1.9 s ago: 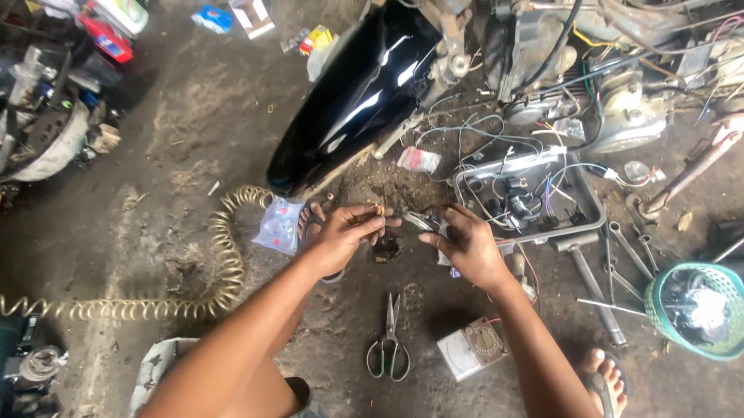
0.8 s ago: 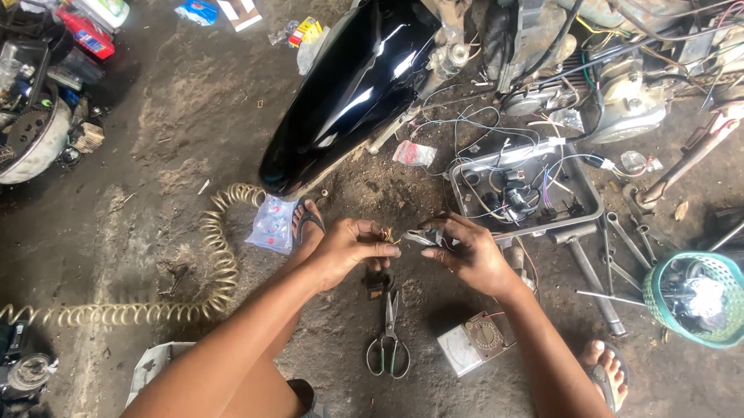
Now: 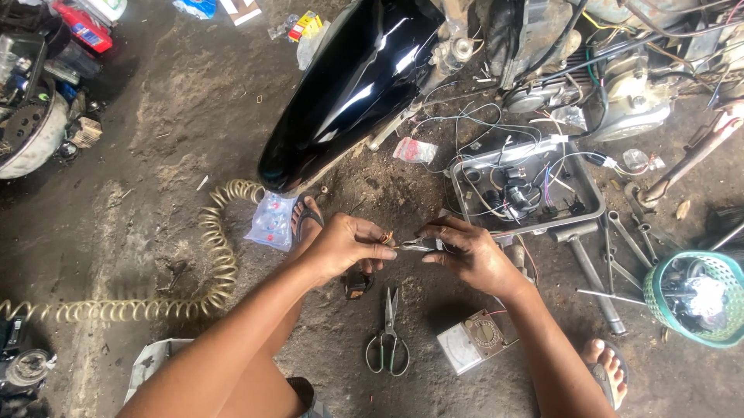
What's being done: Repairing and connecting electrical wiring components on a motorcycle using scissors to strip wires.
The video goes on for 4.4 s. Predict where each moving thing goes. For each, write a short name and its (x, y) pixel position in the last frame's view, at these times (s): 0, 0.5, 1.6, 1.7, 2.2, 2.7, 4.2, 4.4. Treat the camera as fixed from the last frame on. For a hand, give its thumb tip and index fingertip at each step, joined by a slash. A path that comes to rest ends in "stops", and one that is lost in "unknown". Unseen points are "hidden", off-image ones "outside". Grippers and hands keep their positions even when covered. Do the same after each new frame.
green wire with clear-sleeved connector: (415, 246) (413, 249) hidden hidden hidden hidden (411, 270) (410, 266)
left hand: (392, 255)/(389, 245) (393, 261)/(381, 243) (400, 273)/(392, 254) (401, 274)/(390, 254) (400, 278)/(391, 255) (396, 282)/(390, 248) (396, 281)/(390, 249) (393, 277)/(386, 245)
right hand: (425, 260)/(419, 235) (436, 239)/(434, 240) (409, 259)/(401, 250) (410, 258)/(407, 254) (413, 262)/(408, 253) (416, 265)/(400, 249) (417, 259)/(403, 247) (422, 260)/(407, 244)

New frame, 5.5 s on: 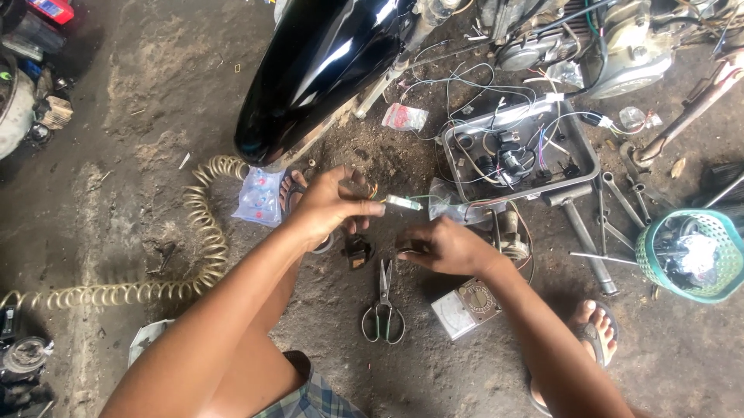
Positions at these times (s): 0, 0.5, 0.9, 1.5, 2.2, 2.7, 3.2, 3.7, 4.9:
green wire with clear-sleeved connector: (403, 203) (403, 195) (403, 191) (401, 187) (403, 189) (401, 196) (405, 203) hidden (427, 202)
multimeter test probe with red lead: (409, 248) (406, 246) (403, 244) (399, 240) (399, 237) (413, 225) (434, 202) hidden hidden
left hand: (381, 205)/(365, 186) (380, 194)/(362, 178) (376, 189)/(359, 174) (373, 185)/(355, 171) (376, 187)/(361, 172) (379, 199)/(361, 184) (384, 208)/(366, 194) (395, 222)/(381, 207) (388, 218)/(381, 209)
right hand: (402, 256)/(401, 246) (382, 266)/(375, 235) (381, 269)/(370, 234) (389, 261)/(378, 242) (386, 250)/(376, 235) (398, 242)/(397, 229) (407, 211)/(412, 197) (407, 207)/(402, 198) (433, 220)/(430, 191)

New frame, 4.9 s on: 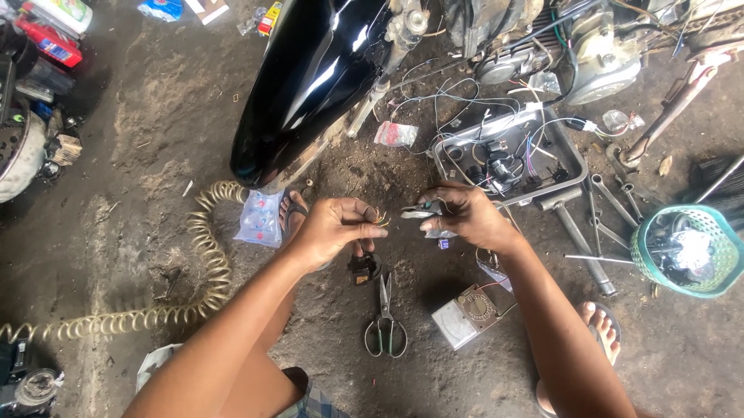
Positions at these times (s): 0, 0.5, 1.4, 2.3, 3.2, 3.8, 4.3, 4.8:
black handlebar switch with cable: (364, 266) (361, 271) (360, 273) (358, 271) (356, 272) (357, 271) (362, 270) (395, 254)
green wire with clear-sleeved connector: (416, 214) (408, 218) (407, 222) (399, 216) (392, 219) (392, 217) hidden hidden
left hand: (379, 231)/(373, 223) (387, 242)/(381, 234) (387, 243)/(379, 236) (383, 238)/(375, 228) (382, 235)/(374, 226) (382, 234)/(375, 227) (384, 236)/(375, 227) (394, 238)/(386, 216)
right hand: (423, 231)/(419, 204) (413, 231)/(406, 206) (411, 234)/(402, 208) (431, 213)/(418, 210) (399, 225)/(387, 218) (397, 222)/(387, 213) (396, 223)/(394, 226) (397, 223)/(398, 228)

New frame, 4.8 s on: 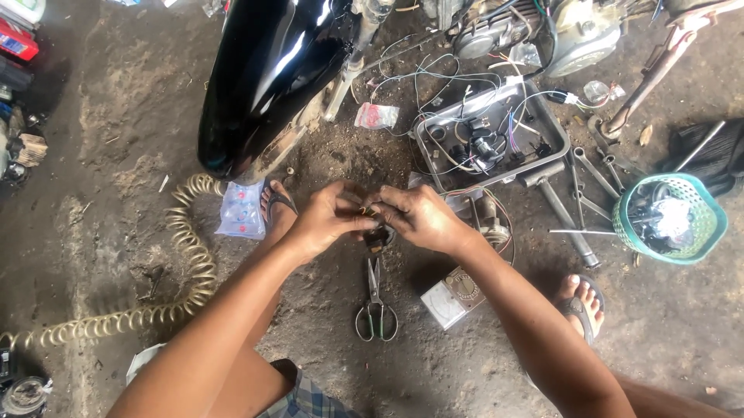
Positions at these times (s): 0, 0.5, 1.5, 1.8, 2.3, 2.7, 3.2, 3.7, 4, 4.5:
black handlebar switch with cable: (375, 238) (377, 231) (378, 222) (375, 222) (378, 225) (381, 224) (386, 230) (380, 228) (380, 225) (372, 214)
multimeter test probe with red lead: hidden hidden hidden hidden hidden hidden hidden (403, 168) (408, 161) (421, 148)
left hand: (374, 221)/(366, 199) (399, 262)/(356, 205) (391, 235)/(381, 218) (395, 240)/(386, 224) (402, 245)/(393, 233) (401, 245)/(389, 227) (399, 255)/(387, 229) (389, 249)/(389, 220) (389, 245)/(385, 208) (382, 230)/(376, 191)
right hand: (375, 206)/(377, 211) (379, 202)/(383, 208) (372, 201)/(374, 209) (366, 203)/(367, 209) (370, 199)/(367, 201) (381, 187)/(378, 187) (385, 183)/(381, 182) (398, 168)/(389, 168) (407, 162)/(397, 162) (425, 143)/(414, 144)

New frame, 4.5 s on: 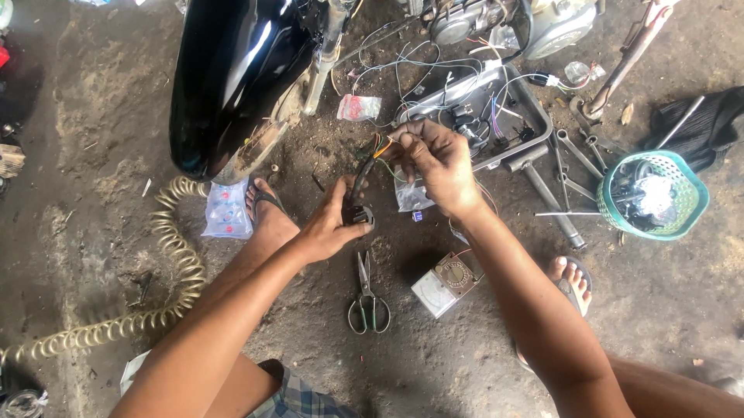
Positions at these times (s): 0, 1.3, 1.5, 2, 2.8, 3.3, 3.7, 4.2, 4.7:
black handlebar switch with cable: (357, 211) (339, 230) (337, 234) (336, 234) (336, 235) (336, 235) (342, 220) (346, 216) (352, 212)
green wire with clear-sleeved connector: hidden (389, 168) (389, 167) (389, 165) (386, 165) (388, 162) (380, 153) (379, 162) (384, 157)
left hand: (370, 226)/(361, 187) (342, 243)/(355, 206) (335, 248)/(354, 208) (332, 251)/(351, 209) (332, 244)/(349, 205) (331, 244)/(348, 204) (334, 221)/(355, 176) (345, 226)/(362, 165) (346, 196)/(361, 195)
right hand: (405, 137)/(394, 138) (407, 146)/(397, 147) (406, 146)/(396, 147) (407, 143)/(394, 139) (408, 147)/(393, 142) (425, 126)/(401, 137) (355, 239)/(353, 197) (337, 239)/(343, 202) (342, 230)/(345, 192)

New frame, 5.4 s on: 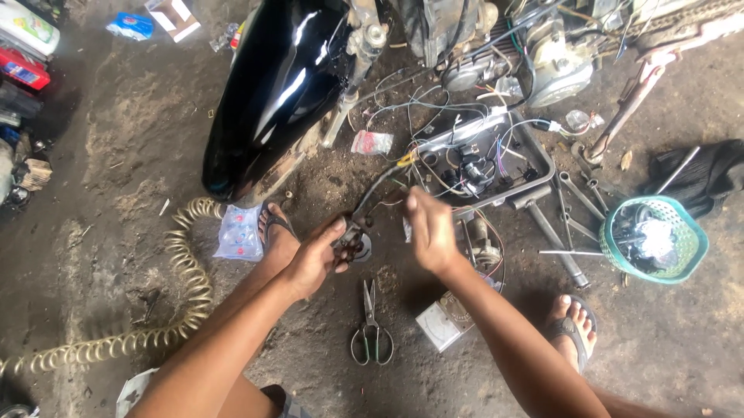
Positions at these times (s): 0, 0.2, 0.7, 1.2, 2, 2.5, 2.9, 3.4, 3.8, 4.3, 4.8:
black handlebar switch with cable: (350, 237) (350, 237) (350, 237) (349, 241) (349, 237) (383, 234) (406, 249) (410, 255) (410, 254) (408, 253) (401, 248)
multimeter test probe with red lead: hidden (431, 168) (432, 165) (434, 180) (425, 181) (431, 190) (428, 197) (425, 197) (420, 196) (419, 186) (418, 184)
left hand: (346, 222)/(355, 214) (343, 227)/(356, 216) (347, 233)/(355, 218) (349, 237)/(360, 233) (354, 237)/(353, 227) (393, 231)/(385, 224) (410, 250)/(411, 243) (414, 250)/(414, 243) (415, 254)/(416, 244) (393, 254)/(407, 245) (380, 249)/(412, 252)
right hand: (413, 201)/(402, 210) (443, 170)/(428, 157) (442, 169)/(426, 153) (435, 182)/(429, 177) (427, 180)/(421, 175) (433, 191)/(433, 187) (428, 197)/(428, 195) (421, 196)/(421, 191) (418, 195)/(414, 188) (418, 191)/(415, 184) (419, 187)/(417, 181)

